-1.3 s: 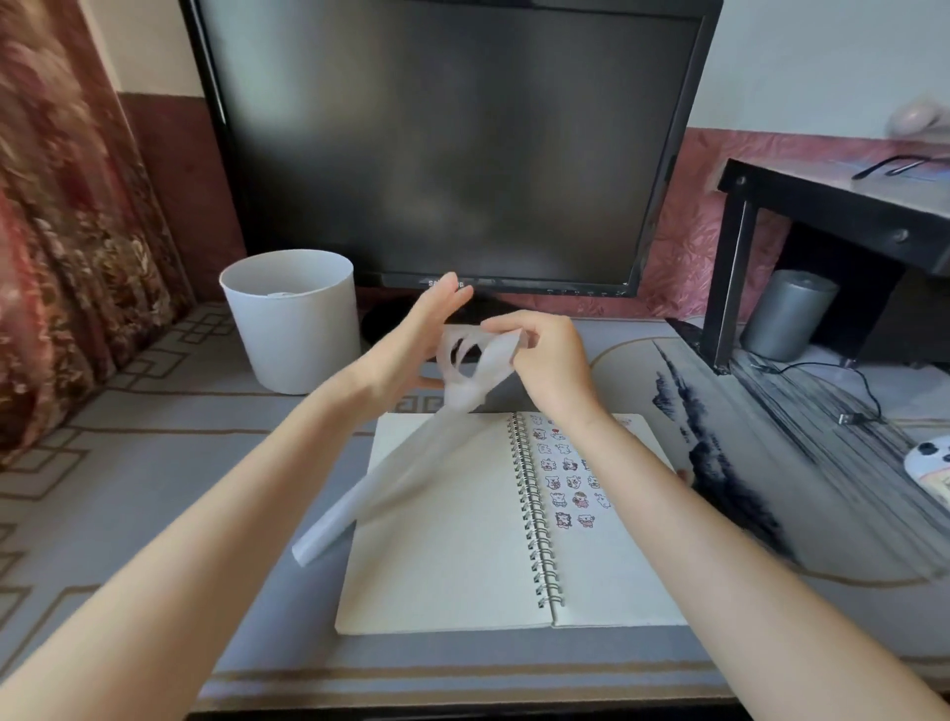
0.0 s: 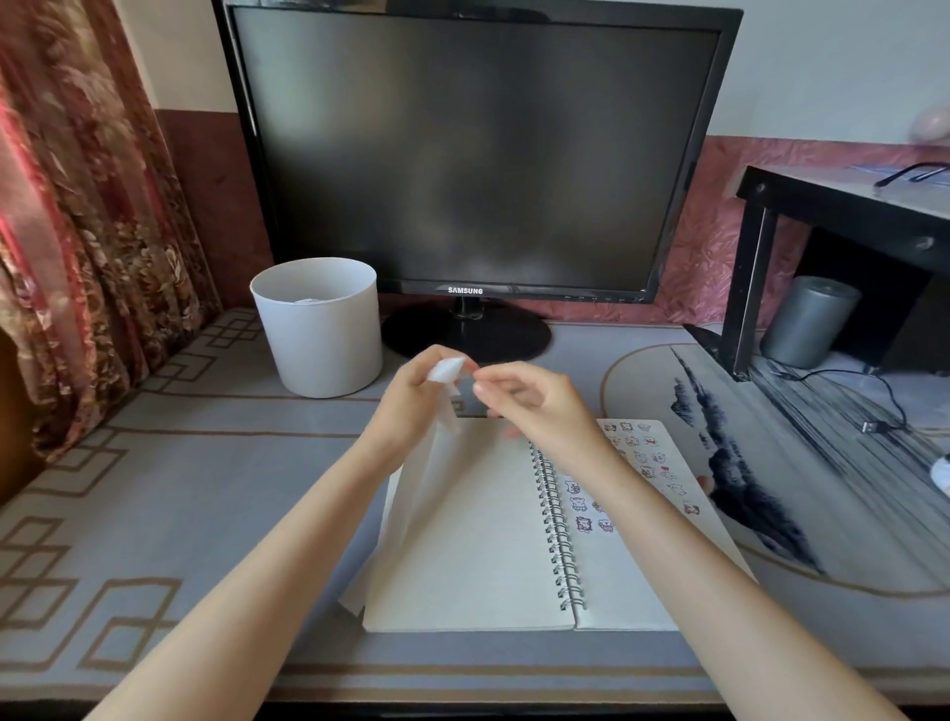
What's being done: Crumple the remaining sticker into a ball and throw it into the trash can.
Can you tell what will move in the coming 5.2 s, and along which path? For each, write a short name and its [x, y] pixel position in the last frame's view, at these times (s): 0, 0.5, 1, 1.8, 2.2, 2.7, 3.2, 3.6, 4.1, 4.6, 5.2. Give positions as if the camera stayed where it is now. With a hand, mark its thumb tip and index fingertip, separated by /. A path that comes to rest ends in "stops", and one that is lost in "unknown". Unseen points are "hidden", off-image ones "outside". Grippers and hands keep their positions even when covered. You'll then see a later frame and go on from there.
white translucent sticker strip: [433, 431] [459, 431] [450, 429] [448, 404] [452, 424] [450, 420] [449, 416] [448, 413] [451, 400] [454, 386] [408, 385]
left hand: [448, 375]/[474, 370] [465, 387]/[467, 375] [465, 371]/[469, 390] [447, 372]/[457, 350] [453, 388]/[463, 387] [429, 358]/[429, 401] [425, 370]/[425, 323] [439, 402]/[451, 334] [438, 332]/[481, 348] [463, 391]/[462, 372] [408, 371]/[415, 365]
right hand: [473, 391]/[472, 374] [460, 415]/[457, 413] [454, 401]/[456, 397] [451, 421]/[459, 408] [449, 403]/[476, 401] [472, 402]/[475, 399] [420, 440]/[431, 374] [429, 428]/[437, 380] [436, 417]/[446, 421] [454, 402]/[465, 407] [415, 392]/[409, 378]

